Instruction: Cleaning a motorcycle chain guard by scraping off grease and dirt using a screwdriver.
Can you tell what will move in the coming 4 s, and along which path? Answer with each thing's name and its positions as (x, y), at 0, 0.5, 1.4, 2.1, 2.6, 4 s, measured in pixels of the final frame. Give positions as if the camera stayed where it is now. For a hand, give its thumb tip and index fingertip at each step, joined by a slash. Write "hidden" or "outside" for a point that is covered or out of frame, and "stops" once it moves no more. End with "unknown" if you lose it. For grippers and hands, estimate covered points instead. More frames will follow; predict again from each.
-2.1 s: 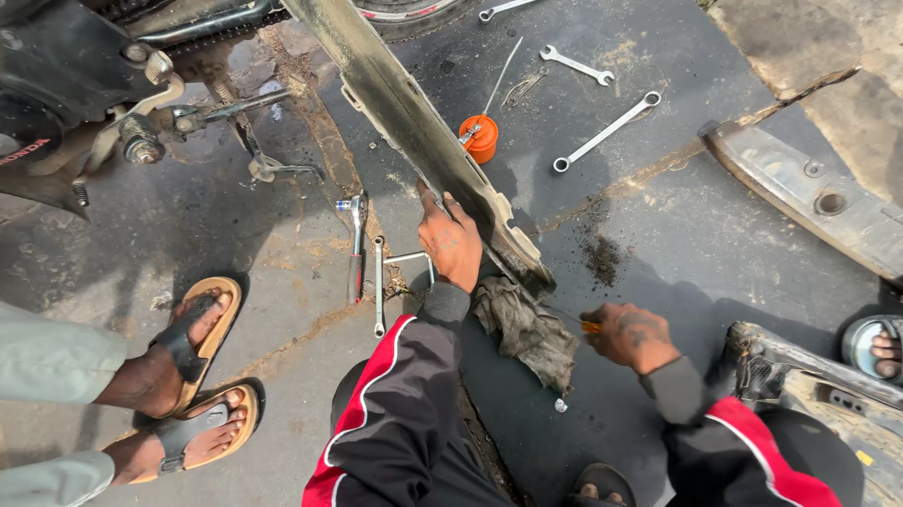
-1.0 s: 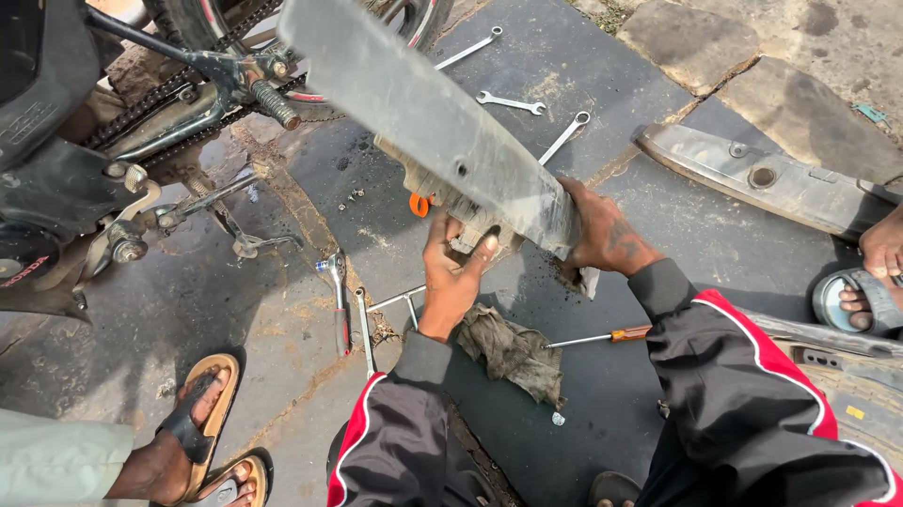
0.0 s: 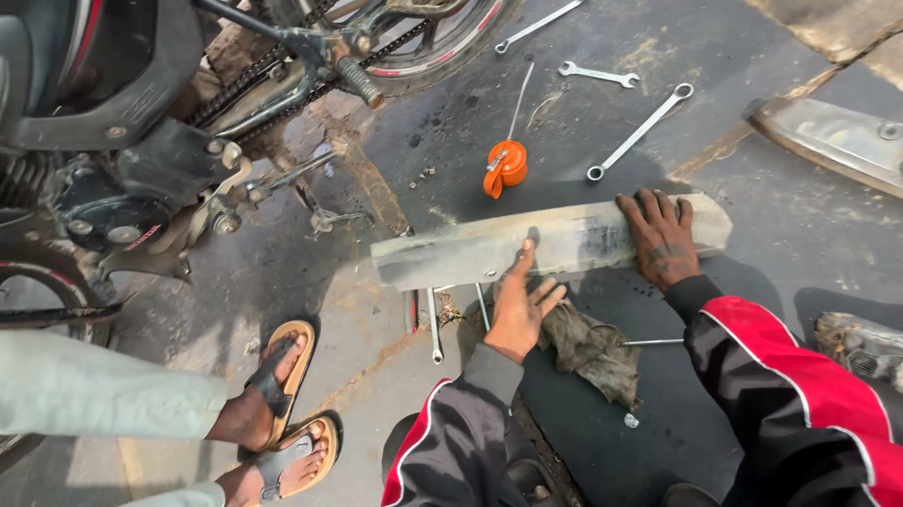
long dusty chain guard half: (550, 241) (501, 257) (475, 217) stops
grey chain guard half with round hole: (844, 145) (844, 145) (844, 145) outside (805, 147) (644, 143)
dirty grey rag: (591, 352) (591, 352) (639, 226) (556, 331) (591, 334) (591, 334)
left hand: (526, 248)/(528, 249) (450, 245)/(420, 287) (620, 219)/(633, 217) (533, 319)/(534, 327) (615, 234)/(592, 220) (428, 169)/(450, 155)
right hand: (644, 236)/(625, 191) (539, 245)/(508, 210) (651, 216)/(640, 209) (865, 187)/outside (707, 227)/(693, 216) (674, 205)/(644, 137)

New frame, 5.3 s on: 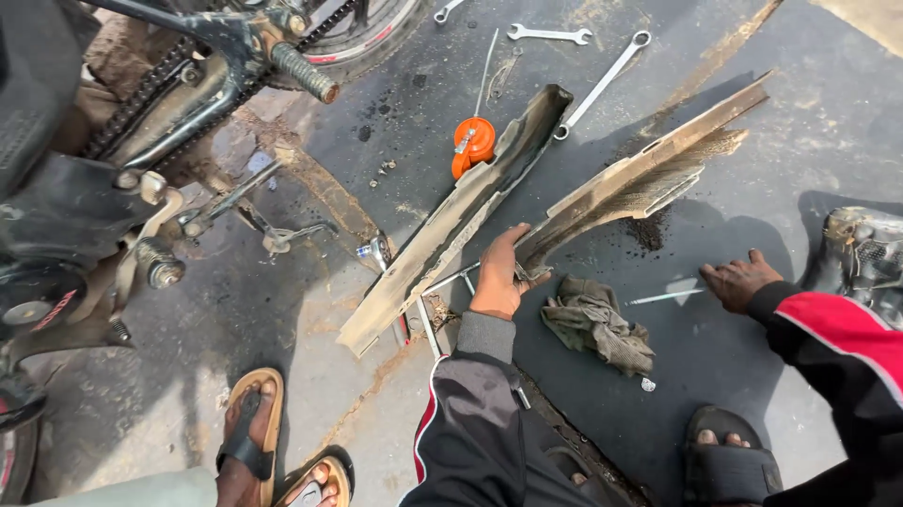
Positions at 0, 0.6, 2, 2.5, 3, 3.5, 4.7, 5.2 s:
grey chain guard half with round hole: (646, 176) (727, 166) (692, 193) (712, 189) (709, 191) (723, 172) (812, 119) (759, 188)
orange-handled screwdriver: (698, 290) (711, 198) (599, 270) (596, 270) (597, 269) (685, 246) (768, 255) (687, 296)
left hand: (520, 225)/(531, 228) (577, 278)/(540, 240) (553, 287)/(517, 269) (562, 285)/(525, 266) (569, 281)/(527, 268) (568, 264)/(579, 264) (598, 243)/(608, 245) (576, 260)/(584, 262)
right hand: (716, 289)/(712, 277) (713, 215)/(703, 196) (596, 268)/(594, 260) (580, 277)/(577, 265) (588, 278)/(584, 269) (671, 246)/(677, 240) (744, 269)/(750, 257) (666, 311)/(659, 288)

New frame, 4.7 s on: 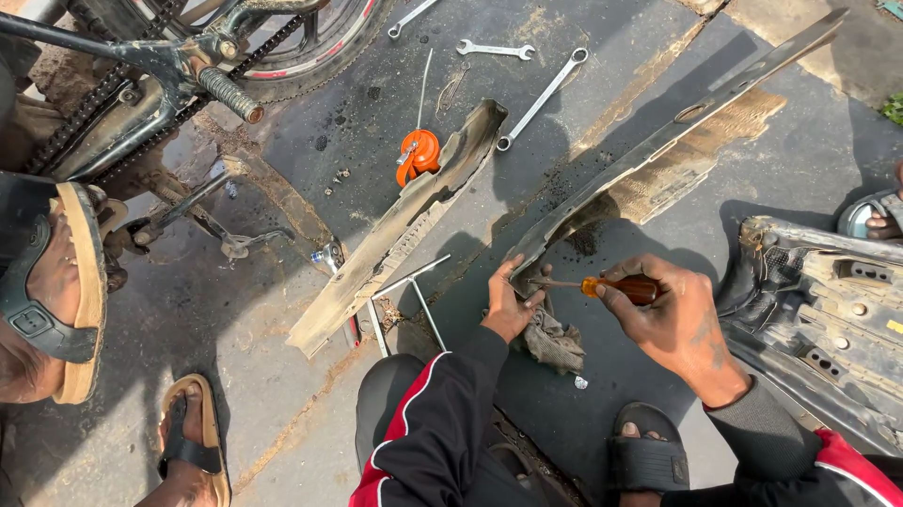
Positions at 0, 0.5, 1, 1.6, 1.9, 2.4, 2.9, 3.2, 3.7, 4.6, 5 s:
grey chain guard half with round hole: (674, 145) (647, 204) (648, 206) (641, 205) (612, 217) (609, 221) (615, 218) (619, 215) (621, 212) (631, 210) (629, 209)
orange-handled screwdriver: (587, 286) (538, 316) (530, 309) (543, 286) (537, 289) (528, 301) (534, 288) (539, 289) (524, 291) (524, 284) (529, 291)
left hand: (517, 256)/(529, 258) (502, 272)/(514, 274) (499, 266)/(513, 274) (489, 256)/(506, 264) (466, 251)/(478, 257) (453, 257)/(465, 259) (458, 256)/(476, 260) (463, 253)/(476, 254) (467, 251)/(483, 258) (479, 250)/(490, 252) (482, 251)/(497, 258)
right hand: (608, 292)/(616, 280) (548, 329)/(545, 306) (537, 325)/(536, 308) (556, 292)/(557, 280) (558, 303)/(553, 287) (541, 307)/(536, 291) (544, 296)/(543, 283) (545, 297)/(545, 285) (537, 303)/(532, 281) (533, 296)/(530, 280) (538, 299)/(542, 286)

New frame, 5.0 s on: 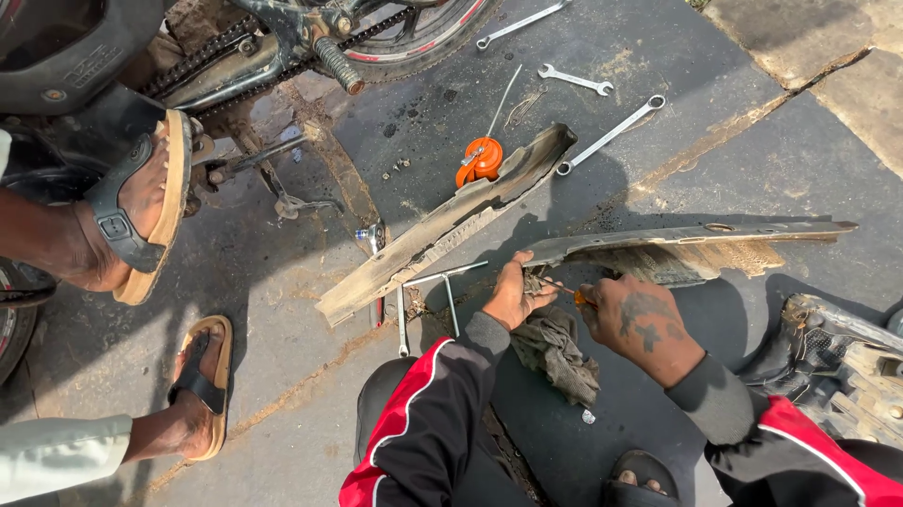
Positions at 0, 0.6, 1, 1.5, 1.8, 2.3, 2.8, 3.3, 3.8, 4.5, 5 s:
grey chain guard half with round hole: (684, 245) (691, 254) (692, 245) (704, 247) (698, 244) (702, 242) (700, 243) (707, 235) (707, 240) (699, 249) (700, 255)
orange-handled screwdriver: (577, 296) (581, 289) (582, 297) (594, 293) (597, 290) (576, 300) (561, 304) (579, 297) (571, 299) (570, 291) (567, 309)
left hand: (528, 253)/(539, 263) (529, 250)/(544, 261) (524, 243)/(543, 256) (538, 246)/(535, 252) (532, 237)/(528, 245) (532, 242)/(542, 263) (529, 243)/(537, 267) (533, 251)/(537, 264) (534, 241)/(542, 259) (525, 241)/(529, 262) (518, 242)/(526, 266)
right hand: (585, 305)/(590, 295) (587, 298)/(594, 289) (589, 299)/(594, 294) (601, 298)/(609, 293) (598, 298)/(606, 294) (589, 307)/(589, 299) (570, 317)/(575, 300) (584, 306)/(586, 300) (575, 307)/(582, 298) (570, 303)/(577, 293) (568, 317)/(577, 303)

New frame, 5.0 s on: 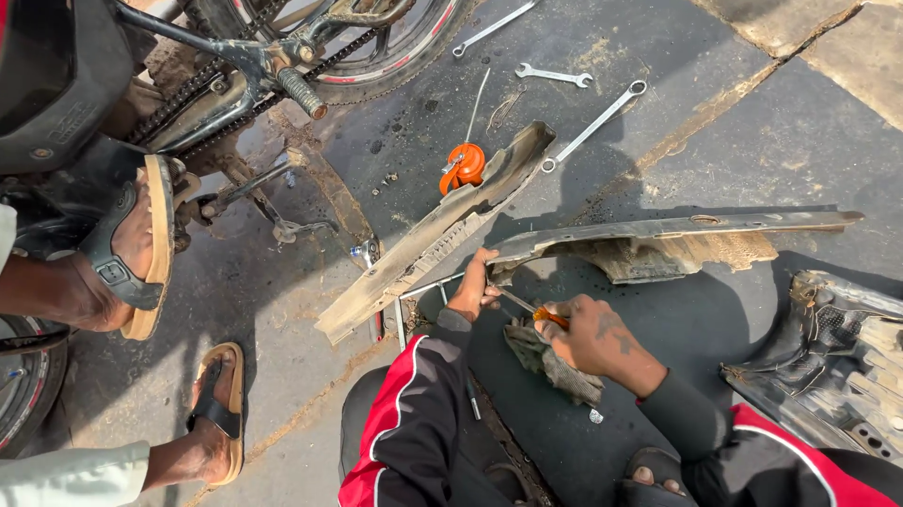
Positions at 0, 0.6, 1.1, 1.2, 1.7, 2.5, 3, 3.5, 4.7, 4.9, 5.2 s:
grey chain guard half with round hole: (670, 241) (672, 243) (674, 240) (672, 239) (678, 244) (683, 247) (646, 268) stops
orange-handled screwdriver: (539, 313) (548, 300) (547, 301) (547, 300) (546, 294) (547, 289) (523, 274) (509, 278) (517, 273) stops
left hand: (491, 250)/(504, 273) (490, 253)/(512, 276) (492, 252)/(503, 261) (491, 251)/(504, 264) (495, 250)/(514, 264) (495, 247)/(514, 263) (463, 235)/(477, 255) stops
right hand: (539, 321)/(550, 305) (555, 310)/(560, 300) (552, 309)/(551, 301) (553, 309)/(552, 304) (547, 308)/(568, 298) (553, 304)/(557, 287) (542, 299)/(523, 280) (528, 304)/(511, 285) (528, 298)/(517, 277) stops

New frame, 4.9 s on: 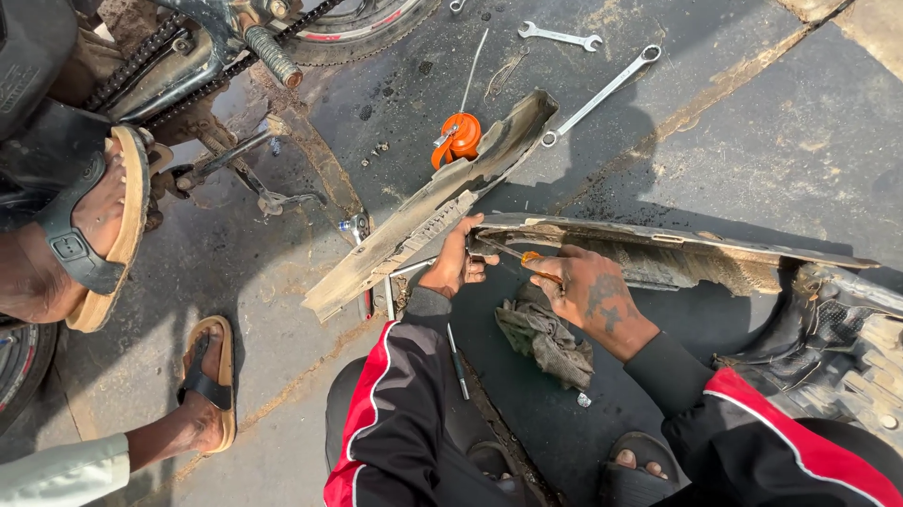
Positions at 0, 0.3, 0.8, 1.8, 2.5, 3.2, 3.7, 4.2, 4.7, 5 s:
grey chain guard half with round hole: (667, 252) (663, 254) (674, 248) (676, 253) (676, 258) (664, 260) (650, 263) (651, 261) (655, 259) (663, 264)
orange-handled screwdriver: (526, 258) (530, 263) (527, 261) (538, 266) (537, 273) (524, 277) (534, 273) (507, 284) (511, 277) (516, 281)
right hand: (538, 286)/(527, 263) (542, 291)/(530, 269) (541, 288)/(529, 268) (548, 293)/(544, 272) (547, 299)/(542, 277) (536, 306)/(535, 294) (541, 304)/(534, 281) (520, 324)/(508, 291) (522, 322)/(509, 287) (531, 324)/(514, 286)

